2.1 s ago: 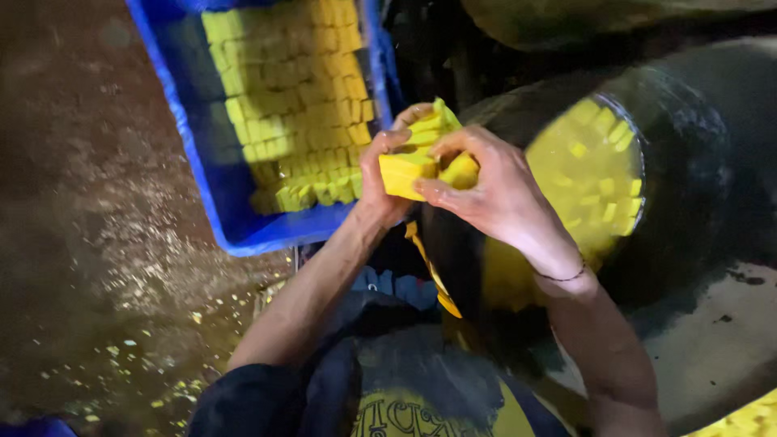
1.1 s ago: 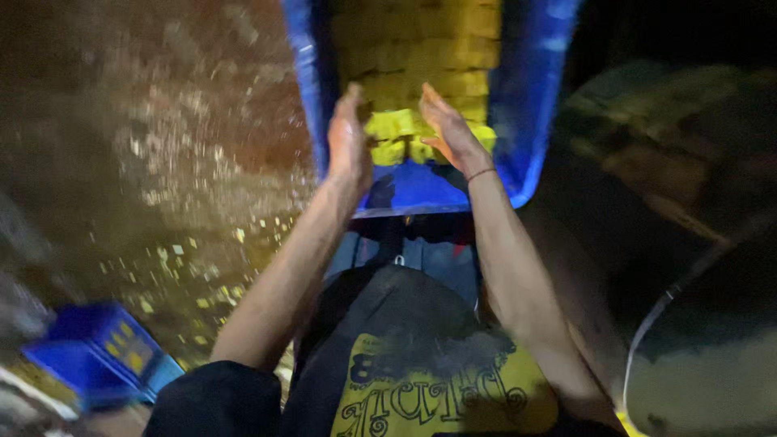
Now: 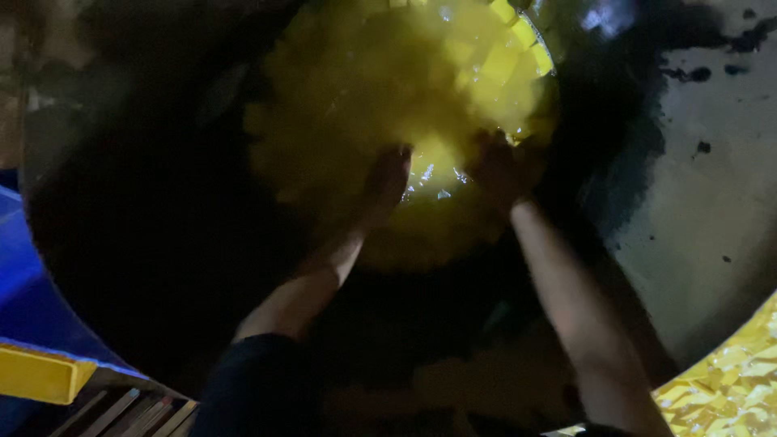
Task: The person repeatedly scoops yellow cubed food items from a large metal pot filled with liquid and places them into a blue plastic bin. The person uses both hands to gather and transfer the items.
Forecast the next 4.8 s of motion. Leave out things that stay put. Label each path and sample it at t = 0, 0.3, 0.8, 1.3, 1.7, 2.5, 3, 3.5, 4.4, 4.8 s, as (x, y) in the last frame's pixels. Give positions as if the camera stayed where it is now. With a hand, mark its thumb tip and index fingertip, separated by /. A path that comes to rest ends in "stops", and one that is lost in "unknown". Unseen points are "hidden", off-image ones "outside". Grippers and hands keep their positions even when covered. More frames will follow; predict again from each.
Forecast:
stack of yellow tofu cubes: hidden hidden (431, 79) (416, 103) (368, 34) (179, 342) (211, 263) (221, 264) hidden hidden
left hand: (413, 178)/(413, 170) (461, 90)/(450, 80) (411, 70)/(405, 52) (393, 70)/(408, 42) (357, 27)/outside (214, 277)/(216, 225) (185, 235)/(224, 208) (229, 223)/(217, 202) (371, 184)/(367, 169) (404, 75)/(396, 52)
right hand: (444, 164)/(454, 137) (448, 65)/(472, 50) (464, 83)/(458, 77) (412, 92)/(428, 43) outside (225, 368)/(176, 316) (219, 259)/(222, 220) (231, 285)/(230, 246) (459, 182)/(457, 168) (412, 71)/(419, 43)

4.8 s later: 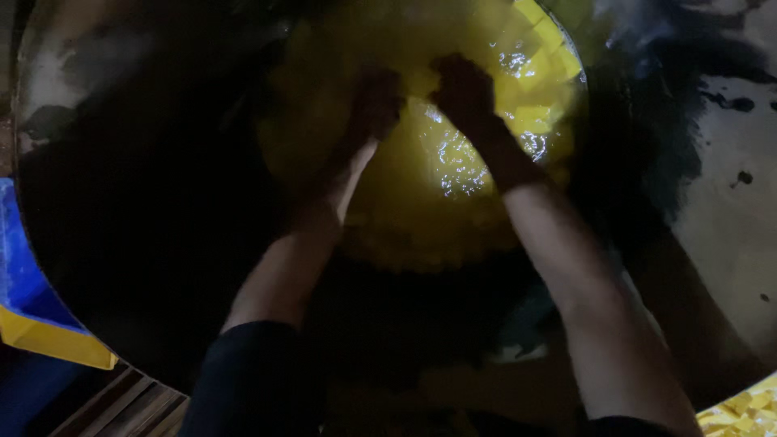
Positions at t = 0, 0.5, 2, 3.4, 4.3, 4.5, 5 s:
stack of yellow tofu cubes: hidden (424, 118) (149, 209) (238, 267) hidden hidden hidden
left hand: (413, 87)/(406, 64) (403, 92)/(405, 60) (77, 222)/(95, 163) (262, 268)/(237, 260) (439, 189)/(445, 157) (411, 206)/(410, 193) (399, 151)/(395, 134)
right hand: (420, 84)/(427, 56) (449, 128)/(452, 107) (375, 57)/(382, 36) (210, 274)/(207, 244) (428, 203)/(436, 180) (412, 215)/(417, 203) (424, 167)/(437, 166)

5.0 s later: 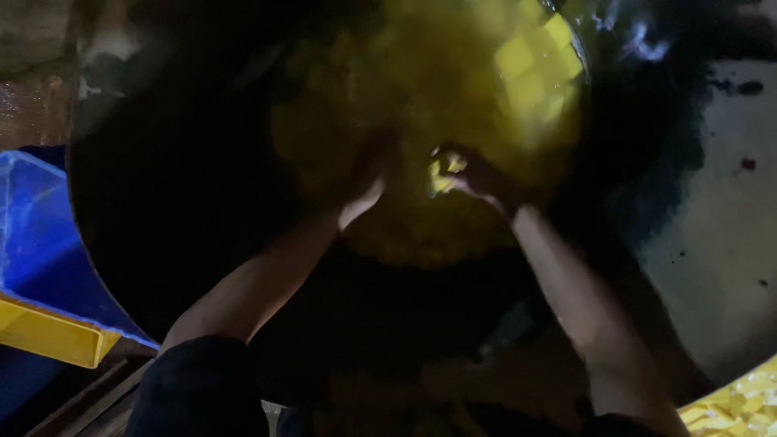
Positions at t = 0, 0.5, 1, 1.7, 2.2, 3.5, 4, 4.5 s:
stack of yellow tofu cubes: hidden hidden (414, 122) (297, 78) (194, 131) (179, 266) (223, 253) hidden
left hand: (407, 152)/(403, 136) (431, 78)/(421, 59) (398, 91)/(415, 73) (258, 67)/(292, 43) (198, 120)/(228, 31) (185, 249)/(222, 209) (253, 224)/(243, 204) (409, 183)/(446, 143)
right hand: (430, 168)/(443, 167) outside (418, 124)/(429, 109) (368, 7)/(389, 8) (312, 68)/(316, 55) (182, 270)/(198, 241) (216, 258)/(219, 225) (442, 207)/(453, 185)

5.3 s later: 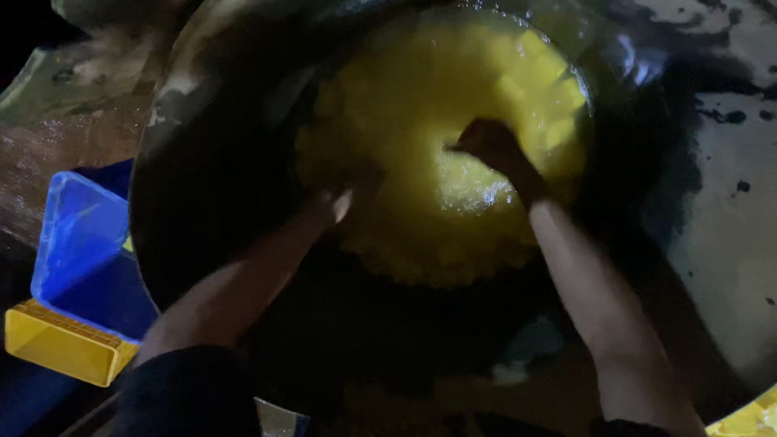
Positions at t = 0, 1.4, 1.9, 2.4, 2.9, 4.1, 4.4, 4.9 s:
stack of yellow tofu cubes: hidden (427, 173) (396, 76) (167, 267) (244, 317) hidden hidden hidden
left hand: (371, 189)/(370, 162) (412, 146)/(428, 131) (330, 58)/(366, 21) (138, 286)/(143, 239) (223, 278)/(240, 253) (207, 248)/(173, 240) (475, 216)/(494, 176) (455, 270)/(468, 248)
right hand: (437, 144)/(462, 149) (458, 165)/(470, 135) (464, 151)/(467, 106) (340, 316)/(323, 262) (223, 352)/(189, 310) outside/(229, 383) (477, 232)/(485, 207) (463, 249)/(470, 238)

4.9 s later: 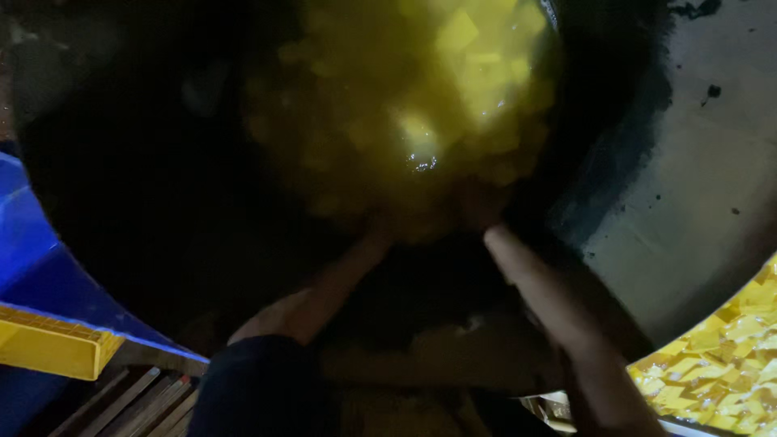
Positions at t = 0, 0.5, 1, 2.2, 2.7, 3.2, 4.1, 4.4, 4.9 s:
stack of yellow tofu cubes: hidden hidden (431, 148) (376, 106) (305, 10) (94, 195) (198, 234) (212, 220) hidden
left hand: (430, 220)/(441, 197) (420, 157)/(419, 133) (431, 109)/(428, 88) (352, 67)/(375, 55) outside (61, 213)/(39, 173) (160, 235)/(202, 193) (158, 207)/(194, 196) (109, 171)/(66, 180)
right hand: (437, 199)/(443, 188) (451, 43)/(475, 24) (459, 62)/(473, 56) (417, 73)/(424, 52) (348, 146)/(347, 136) (283, 223)/(263, 195) (163, 271)/(175, 233) (193, 231)/(193, 192) (204, 375)/(184, 332)

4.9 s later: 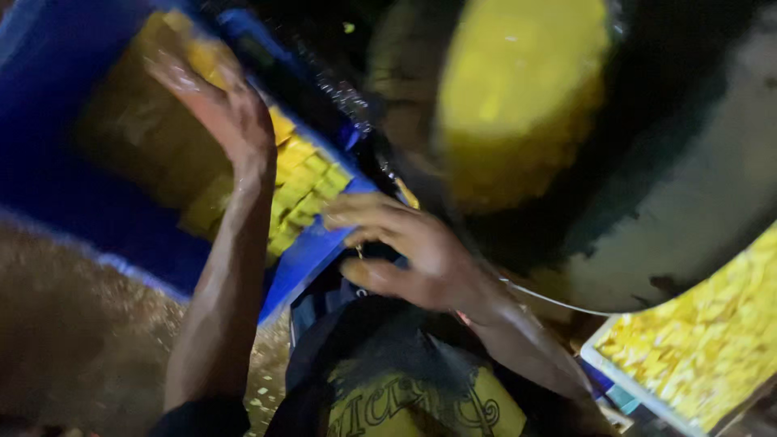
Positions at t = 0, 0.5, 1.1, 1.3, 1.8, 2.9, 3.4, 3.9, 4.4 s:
stack of yellow tofu cubes: hidden hidden hidden hidden (501, 103) (462, 6) outside (350, 48) (284, 173)
left hand: (227, 48)/(155, 45) (496, 105)/(509, 79) (519, 105)/(536, 91) (511, 110)/(526, 97) (506, 105)/(521, 87) outside outside (308, 40)/outside (245, 136)/(272, 96)
right hand: (371, 268)/(354, 216) (505, 142)/(509, 131) (529, 104)/(529, 102) (539, 28)/(548, 46) (590, 48)/(566, 37) (502, 23)/outside (412, 138)/(401, 123) (469, 153)/(462, 107) (261, 220)/(218, 135)

